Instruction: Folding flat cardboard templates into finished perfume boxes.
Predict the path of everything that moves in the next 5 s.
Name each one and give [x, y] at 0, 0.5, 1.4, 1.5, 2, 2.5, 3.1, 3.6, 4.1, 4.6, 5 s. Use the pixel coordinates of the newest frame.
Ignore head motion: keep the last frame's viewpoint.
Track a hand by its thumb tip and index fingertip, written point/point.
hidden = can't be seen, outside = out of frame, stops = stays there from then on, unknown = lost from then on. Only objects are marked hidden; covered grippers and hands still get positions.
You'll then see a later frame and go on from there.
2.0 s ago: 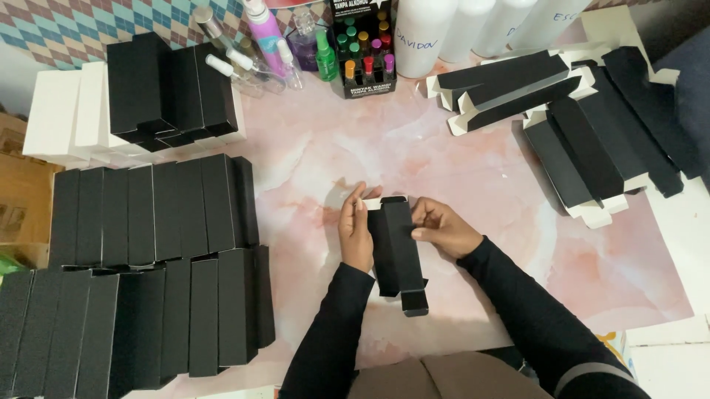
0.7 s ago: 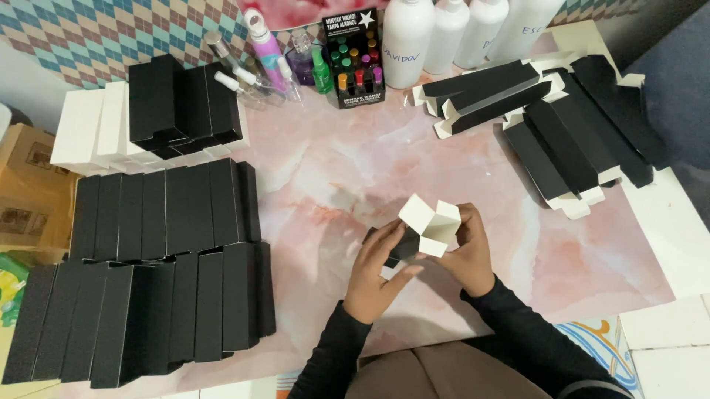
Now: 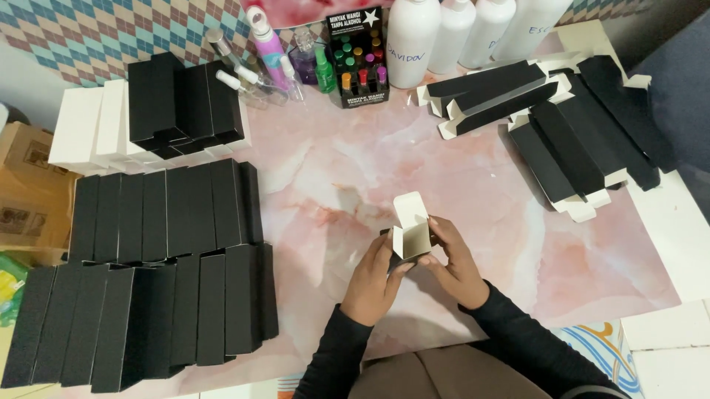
black cardboard perfume box: [407, 244] [407, 247] [407, 248] [408, 248] [394, 253] [403, 251] [410, 259] [410, 260] [409, 256] [406, 238] [399, 240]
left hand: [407, 263]/[395, 225] [409, 271]/[407, 242] [404, 267]/[408, 262] [405, 267]/[408, 261] [396, 269]/[357, 229] [406, 274]/[402, 246] [412, 277]/[392, 262] [411, 279]/[411, 268] [407, 276]/[408, 268] [404, 285]/[395, 242] [406, 287]/[400, 250]
right hand: [424, 255]/[428, 215] [414, 270]/[414, 243] [417, 268]/[410, 259] [415, 266]/[412, 258] [409, 284]/[430, 249] [420, 268]/[410, 245] [423, 270]/[425, 260] [424, 270]/[419, 267] [422, 274]/[414, 267] [416, 196]/[414, 191] [387, 208]/[403, 202]

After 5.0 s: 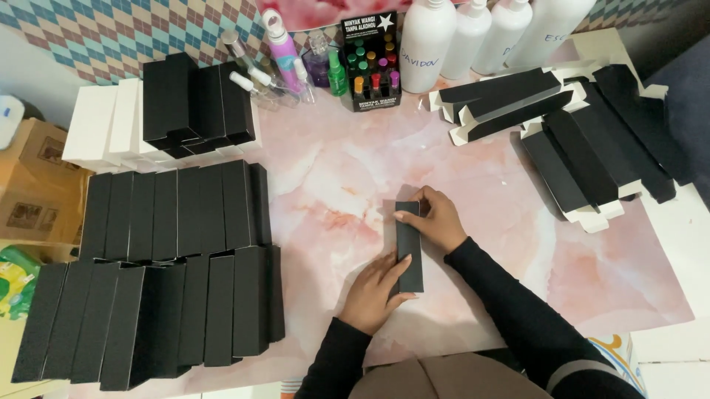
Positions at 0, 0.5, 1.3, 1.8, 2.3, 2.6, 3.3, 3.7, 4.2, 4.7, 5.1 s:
left hand: [414, 295]/[409, 257] [412, 290]/[398, 250] [406, 290]/[405, 250] [413, 293]/[401, 245] [410, 291]/[408, 250] [413, 295]/[397, 257] [410, 294]/[399, 248] [418, 297]/[405, 244] [414, 296]/[402, 250] [417, 297]/[419, 257] [417, 297]/[420, 263]
right hand: [397, 214]/[413, 209] [407, 241]/[406, 195] [421, 183]/[420, 180] [402, 239]/[414, 183] [427, 189]/[434, 178] [403, 264]/[407, 204] [428, 201]/[433, 194] [407, 245]/[413, 203] [433, 198]/[431, 190] [415, 215]/[423, 198] [424, 196]/[423, 200]

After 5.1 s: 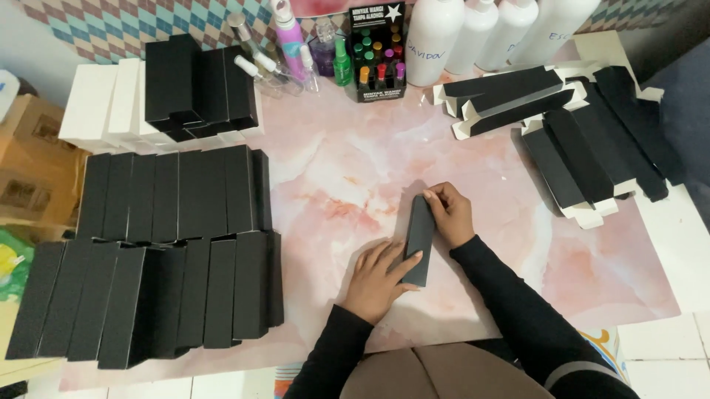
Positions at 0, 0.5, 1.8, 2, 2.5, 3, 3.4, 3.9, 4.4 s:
black cardboard perfume box: [418, 241] [379, 252] [140, 310] [137, 311] [151, 299] stops
black cardboard box template: [643, 123] [643, 123] [643, 123] [643, 123] [643, 123] [643, 123] [643, 123] [643, 123] [660, 133]
left hand: [417, 288]/[422, 255] [376, 307]/[380, 301] [147, 357]/[138, 358] [144, 365]/[136, 357] [288, 332]/[286, 331] [448, 269]/[450, 233] [449, 268]/[453, 233] [577, 226]/[601, 192] [687, 161]/[688, 134]
right hand: [426, 189]/[426, 193] [388, 201]/[389, 204] [142, 265]/[142, 252] [140, 269]/[137, 250] [294, 265]/[290, 247] [448, 261]/[444, 245] [449, 257]/[443, 236] [585, 189]/[582, 180] [675, 130]/[686, 121]

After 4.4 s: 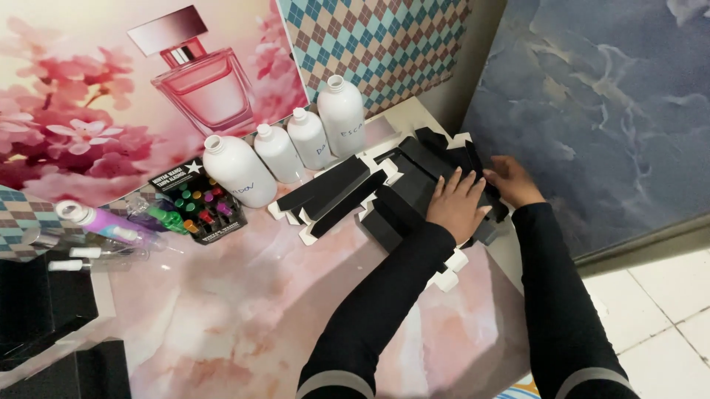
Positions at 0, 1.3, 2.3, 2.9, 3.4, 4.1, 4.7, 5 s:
black cardboard box template: [477, 175] [464, 168] [270, 395] outside outside [274, 394] outside [270, 398]
left hand: [489, 207]/[483, 181] [460, 241]/[449, 211] [255, 389]/[220, 358] [234, 385]/[227, 357] [253, 395]/[244, 362] [261, 395]/[245, 358] stops
right hand: [482, 173]/[491, 159] [480, 178]/[474, 174] [267, 388]/[272, 369] outside/[240, 369] [272, 383]/[268, 376] [272, 351]/[268, 329] [260, 372]/[259, 357] [264, 368]/[267, 359]

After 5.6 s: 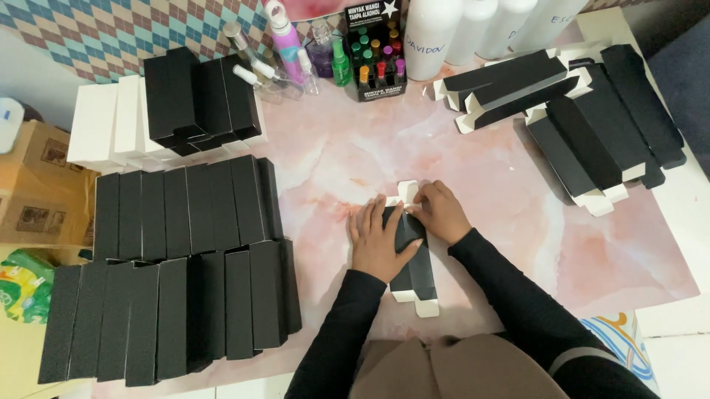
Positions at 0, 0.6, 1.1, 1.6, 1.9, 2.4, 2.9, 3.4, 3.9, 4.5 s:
black cardboard box template: [409, 250] [408, 250] [408, 268] [403, 267] [401, 269] [400, 268] [401, 268] [377, 196] [373, 219] [398, 259]
left hand: [420, 241]/[400, 203] [415, 238]/[391, 200] [404, 237]/[382, 209] [395, 226]/[385, 216] [399, 227]/[389, 225] [399, 227]/[386, 227] [396, 224]/[386, 231] [380, 222]/[366, 203] [363, 217]/[351, 196] [386, 225]/[368, 197]
right hand: [411, 209]/[417, 201] [412, 212]/[411, 203] [401, 224]/[399, 205] [396, 221]/[397, 213] [401, 222]/[405, 223] [397, 218]/[398, 221] [399, 220]/[399, 217] [421, 204]/[434, 208] [431, 208]/[413, 197] [401, 234]/[398, 192]

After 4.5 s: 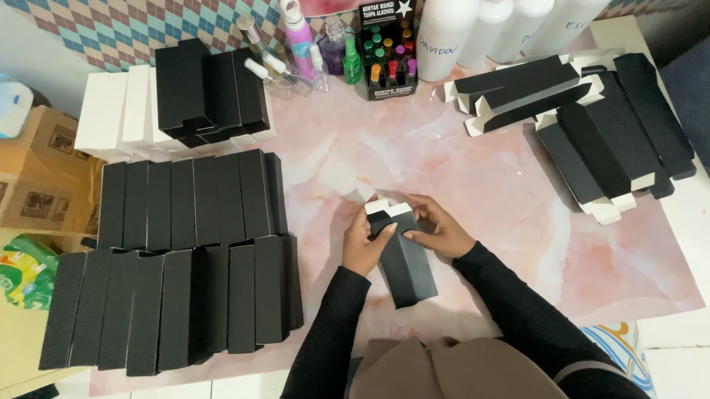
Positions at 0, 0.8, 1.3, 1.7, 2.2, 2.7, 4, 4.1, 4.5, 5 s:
left hand: [392, 225]/[375, 196] [402, 233]/[380, 210] [398, 227]/[397, 224] [397, 229]/[391, 215] [400, 226]/[392, 233] [401, 227]/[398, 231] [386, 223]/[383, 217] [387, 223]/[383, 216] [368, 216]/[352, 201] [378, 219]/[373, 227]
right hand: [407, 234]/[405, 192] [403, 224]/[405, 222] [405, 220]/[404, 216] [402, 223]/[399, 220] [405, 226]/[407, 227] [408, 222]/[410, 224] [417, 210]/[420, 222] [417, 209]/[419, 222] [405, 225]/[392, 226] [405, 237]/[404, 228]

